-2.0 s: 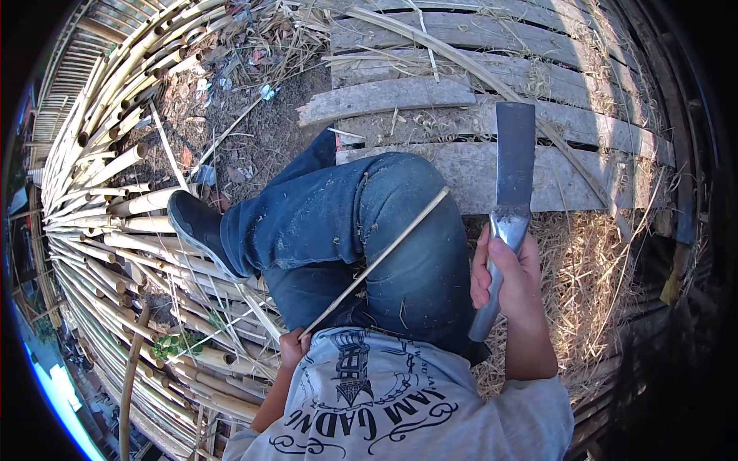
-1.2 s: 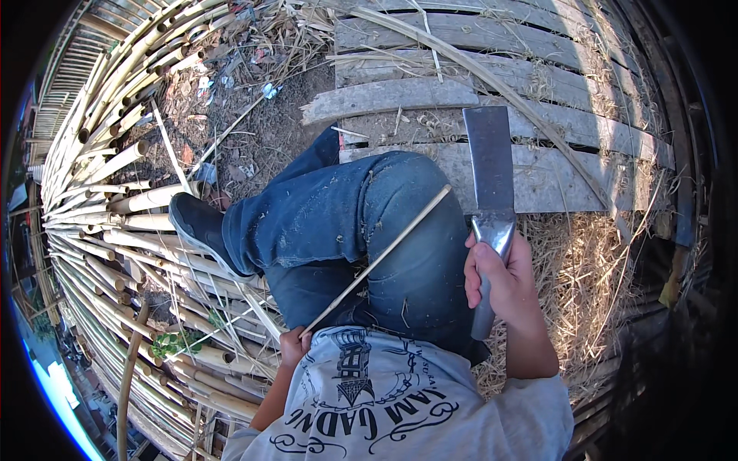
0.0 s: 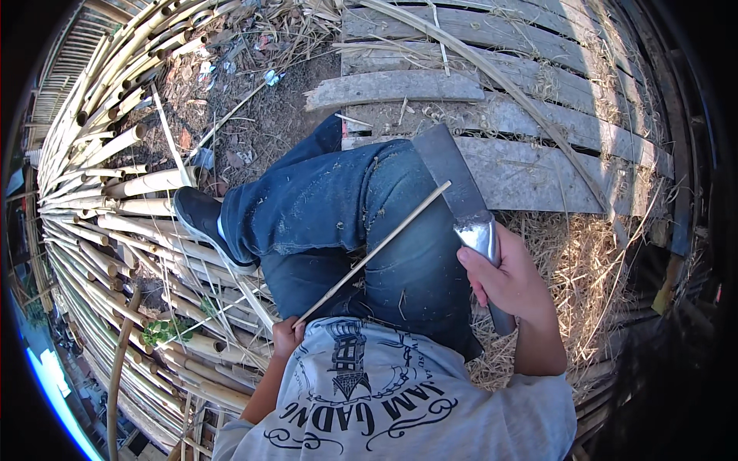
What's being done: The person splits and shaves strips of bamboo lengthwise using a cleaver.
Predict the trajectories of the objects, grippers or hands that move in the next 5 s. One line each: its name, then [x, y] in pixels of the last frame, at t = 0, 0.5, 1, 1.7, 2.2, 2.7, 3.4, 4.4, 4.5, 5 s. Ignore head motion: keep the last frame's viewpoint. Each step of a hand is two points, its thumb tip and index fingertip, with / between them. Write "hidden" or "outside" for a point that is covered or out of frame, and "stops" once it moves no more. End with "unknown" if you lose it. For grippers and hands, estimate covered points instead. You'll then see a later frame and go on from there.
steel cleaver with metal handle: [473, 220] [432, 264] [441, 260] [474, 241] [472, 238] [465, 243] [483, 232] [475, 239] [457, 245] [452, 253]
flat bamboo strip: [372, 254] [388, 251] [405, 230] [398, 216] [404, 207] [407, 207] [407, 208] [414, 205] [413, 207] [411, 213]
left hand: [304, 321]/[299, 325] [308, 320]/[303, 325] [315, 306]/[304, 311] [327, 265]/[311, 266] [319, 264]/[307, 263] [315, 263]/[303, 261] stops
right hand: [461, 253]/[456, 237] [422, 293]/[420, 279] [427, 285]/[434, 285] [464, 252]/[461, 260] [458, 247]/[461, 251] [453, 254]/[455, 260] [457, 252]/[454, 258] [453, 255]/[453, 264] [441, 263]/[443, 270] [440, 269]/[439, 278]

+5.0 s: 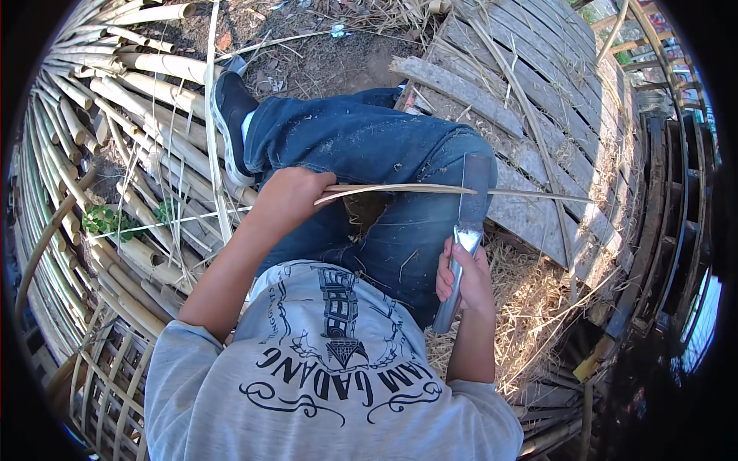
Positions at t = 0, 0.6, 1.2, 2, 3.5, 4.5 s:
steel cleaver with metal handle: [468, 233] [488, 234] [469, 238] [494, 233] [462, 241] [470, 234]
flat bamboo strip: [444, 189] [448, 190] [447, 190] [450, 191] [458, 192] [492, 185]
left hand: [333, 196]/[323, 189] [337, 195]/[326, 189] [336, 196]/[326, 190] [330, 195]/[323, 189] [351, 197]/[343, 190] [390, 189]/[378, 182]
right hand: [455, 242]/[446, 251] [469, 238]/[461, 247] [452, 246]/[448, 260] [469, 240]/[468, 244] [437, 264]/[442, 267] [444, 257]/[450, 257]

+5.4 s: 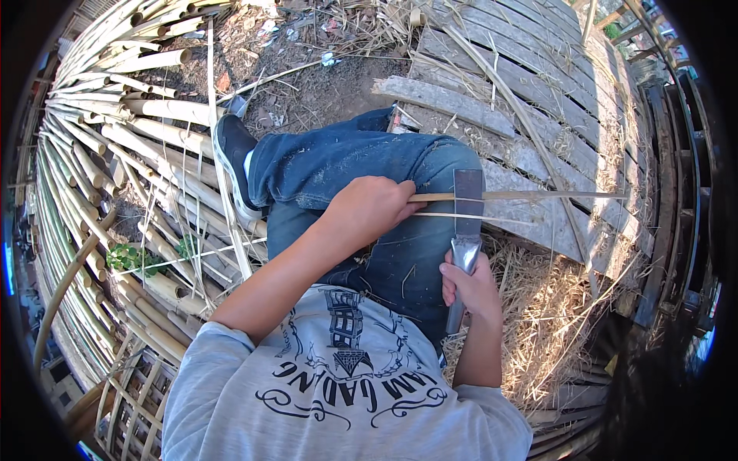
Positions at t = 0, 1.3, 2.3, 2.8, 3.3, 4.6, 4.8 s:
steel cleaver with metal handle: [466, 243] [454, 242] [434, 240] [429, 240] [414, 243] [403, 239] [396, 241]
flat bamboo strip: [502, 195] [478, 195] stops
left hand: [416, 208]/[398, 201] [365, 205]/[369, 192] [370, 202]/[374, 187] [372, 203]/[376, 190] [375, 204]/[379, 189] [375, 199]/[375, 185] [372, 196]/[375, 184]
right hand: [442, 265]/[448, 268] [432, 270]/[438, 274] [411, 274]/[418, 269] [407, 273]/[414, 270] [396, 276]/[402, 272] [385, 273]/[392, 269] [381, 275]/[387, 271]

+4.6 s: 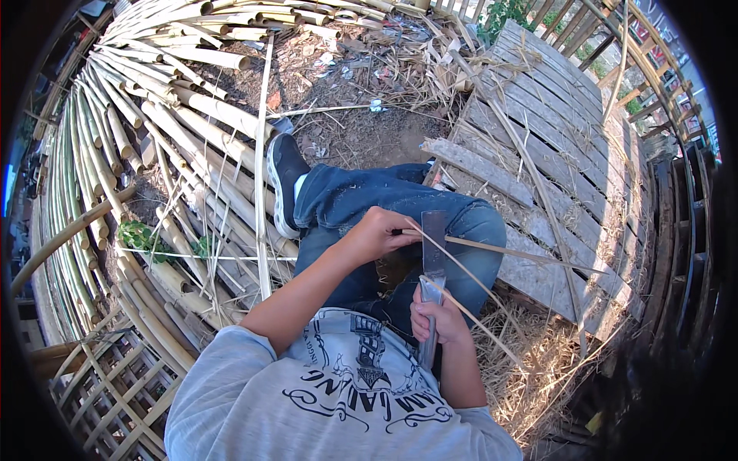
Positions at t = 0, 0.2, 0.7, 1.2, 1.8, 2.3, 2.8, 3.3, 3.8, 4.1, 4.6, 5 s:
steel cleaver with metal handle: [432, 279] [426, 280] [574, 340] [546, 273] [557, 251] [555, 252] [498, 276] [504, 275] [532, 265] [540, 264] [556, 289] [496, 289]
flat bamboo strip: [494, 248] [496, 249] [484, 246] [482, 251] [466, 245] [493, 251] [486, 247] [479, 256] [477, 257] [477, 259] [475, 266] [473, 266]
left hand: [417, 241]/[418, 229] [412, 238]/[417, 228] [385, 237]/[389, 228] [351, 245]/[360, 235] [332, 272]/[334, 262] [396, 298]/[392, 301] [402, 283]/[389, 287] [394, 289]/[383, 290] [391, 292]/[381, 294] [385, 291]/[375, 293] [378, 289]/[365, 292] [378, 294]/[361, 295]
right hand: [412, 306]/[418, 303] [409, 307]/[413, 304] [589, 328]/[583, 331] [520, 265]/[526, 271] [528, 244]/[535, 246] [529, 245]/[535, 248] [508, 282]/[517, 280] [502, 285]/[511, 283] [516, 278]/[531, 272] [533, 275]/[544, 272] [545, 288]/[546, 299] [499, 296]/[508, 292]

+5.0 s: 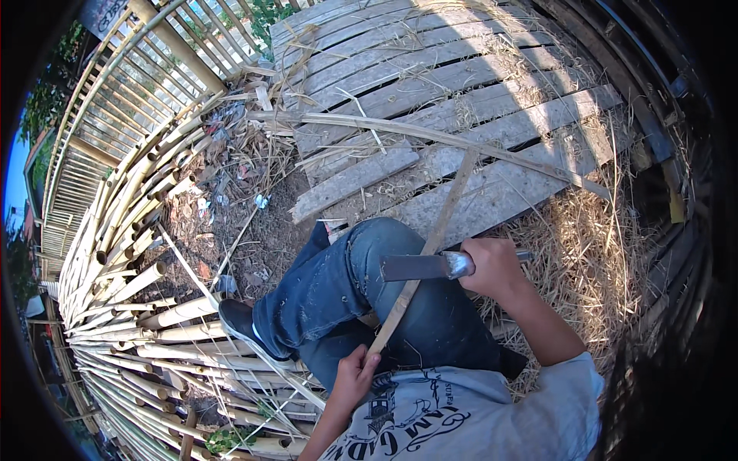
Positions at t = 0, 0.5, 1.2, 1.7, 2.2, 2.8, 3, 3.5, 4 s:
steel cleaver with metal handle: [454, 265] [439, 282] [498, 218] [488, 236] [462, 269] [455, 277] [449, 291] [438, 305] [484, 237]
flat bamboo strip: [428, 254] [426, 260] [423, 277] [432, 273] [440, 274] [441, 268] [442, 269] [444, 270] [437, 266]
right hand: [463, 266]/[468, 255] [447, 273]/[453, 260] [509, 216]/[496, 235] [494, 238]/[493, 251] [472, 265]/[479, 270] [462, 281]/[471, 286] [463, 283]/[472, 286] [449, 303]/[457, 298] [474, 251]/[469, 258]

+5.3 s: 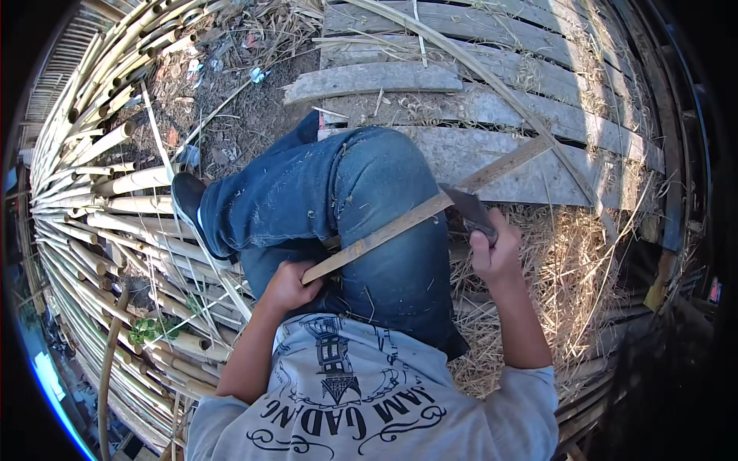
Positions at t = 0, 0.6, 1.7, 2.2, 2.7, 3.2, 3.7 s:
steel cleaver with metal handle: [477, 221] [452, 235] [400, 256] [414, 275] [467, 270] [501, 231] [452, 257]
flat bamboo strip: [427, 210] [434, 213] [231, 136] [316, 160] [361, 262] [410, 287] [438, 216]
left hand: [321, 279]/[318, 276] [323, 280]/[320, 277] [298, 220]/[333, 225] [360, 238]/[378, 233] [297, 287]/[283, 275] [298, 297]/[270, 298] [357, 289]/[344, 310]
right hand: [471, 230]/[479, 230] [450, 240]/[464, 234] [377, 278]/[391, 263] [388, 311]/[398, 294] [463, 321]/[464, 292] [486, 281]/[489, 267] [461, 251]/[471, 235]

